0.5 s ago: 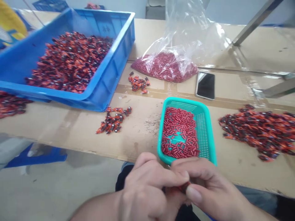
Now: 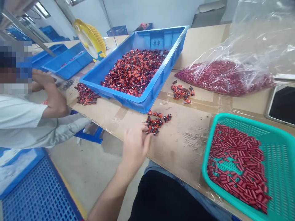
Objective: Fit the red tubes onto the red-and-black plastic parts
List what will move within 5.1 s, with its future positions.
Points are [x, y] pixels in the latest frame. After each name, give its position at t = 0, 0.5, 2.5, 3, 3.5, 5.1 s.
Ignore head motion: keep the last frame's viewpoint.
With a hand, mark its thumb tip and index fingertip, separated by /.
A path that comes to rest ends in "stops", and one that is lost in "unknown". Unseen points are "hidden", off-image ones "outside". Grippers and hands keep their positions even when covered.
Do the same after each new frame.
left hand: [153, 133]/[152, 131] [158, 138]/[152, 138] [223, 174]/[213, 168] [160, 132]/[159, 130] [191, 149]/[198, 147] unknown

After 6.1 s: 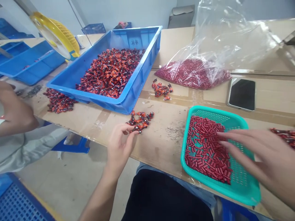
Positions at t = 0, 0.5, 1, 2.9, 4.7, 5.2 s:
red-and-black plastic part: [138, 130] [170, 146] [196, 164] hidden hidden hidden
red-and-black plastic part: hidden hidden hidden [143, 127] [224, 220] hidden
left hand: [136, 131]/[134, 128] [169, 149]/[166, 145] [183, 164]/[184, 176] [144, 132]/[142, 132] unknown

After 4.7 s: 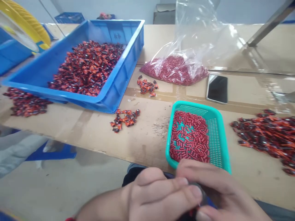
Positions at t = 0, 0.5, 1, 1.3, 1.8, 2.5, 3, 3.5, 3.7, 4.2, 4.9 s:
red-and-black plastic part: hidden hidden [123, 131] [137, 139] [152, 144] [173, 166] [180, 163] [180, 170] [180, 176] hidden hidden

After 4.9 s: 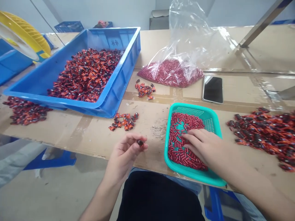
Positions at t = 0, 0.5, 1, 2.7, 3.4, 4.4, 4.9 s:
red-and-black plastic part: [140, 144] [160, 162] [174, 169] hidden hidden hidden hidden
small red tube: hidden [191, 149] [194, 176] hidden hidden hidden hidden
left hand: [141, 142]/[141, 139] [167, 168]/[163, 159] [179, 174]/[170, 163] [134, 123]/[133, 121] [159, 153]/[155, 150] [177, 190]/[190, 179] [184, 173]/[187, 170]
right hand: [186, 142]/[184, 137] [195, 146]/[192, 152] [200, 177]/[201, 190] [254, 119]/[274, 116] [193, 142]/[194, 144] [184, 201]/[176, 173] unknown

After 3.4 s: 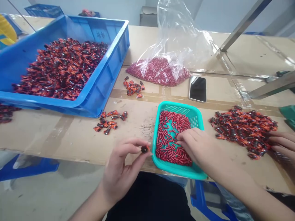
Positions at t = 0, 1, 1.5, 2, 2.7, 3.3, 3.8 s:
red-and-black plastic part: hidden hidden hidden hidden hidden [150, 150] [161, 166]
left hand: [146, 154]/[141, 152] [161, 192]/[173, 179] [168, 173]/[172, 170] [123, 117]/[124, 117] [122, 125]/[124, 124] [151, 145]/[149, 145] [163, 172]/[158, 169]
right hand: [179, 140]/[180, 142] [167, 203]/[162, 174] unknown

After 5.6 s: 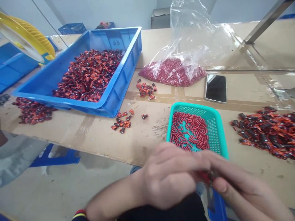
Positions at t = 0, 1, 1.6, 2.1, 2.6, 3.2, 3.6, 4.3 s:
red-and-black plastic part: [145, 116] [159, 140] [178, 164] [186, 182] [193, 189] [195, 191] [192, 187] [186, 181]
right hand: [214, 178]/[194, 158] [188, 145]/[190, 152] [192, 171]/[187, 173] [179, 190]/[175, 175] [203, 197]/[182, 199] [196, 202]/[185, 206] [198, 191]/[179, 194] [189, 183]/[182, 168]

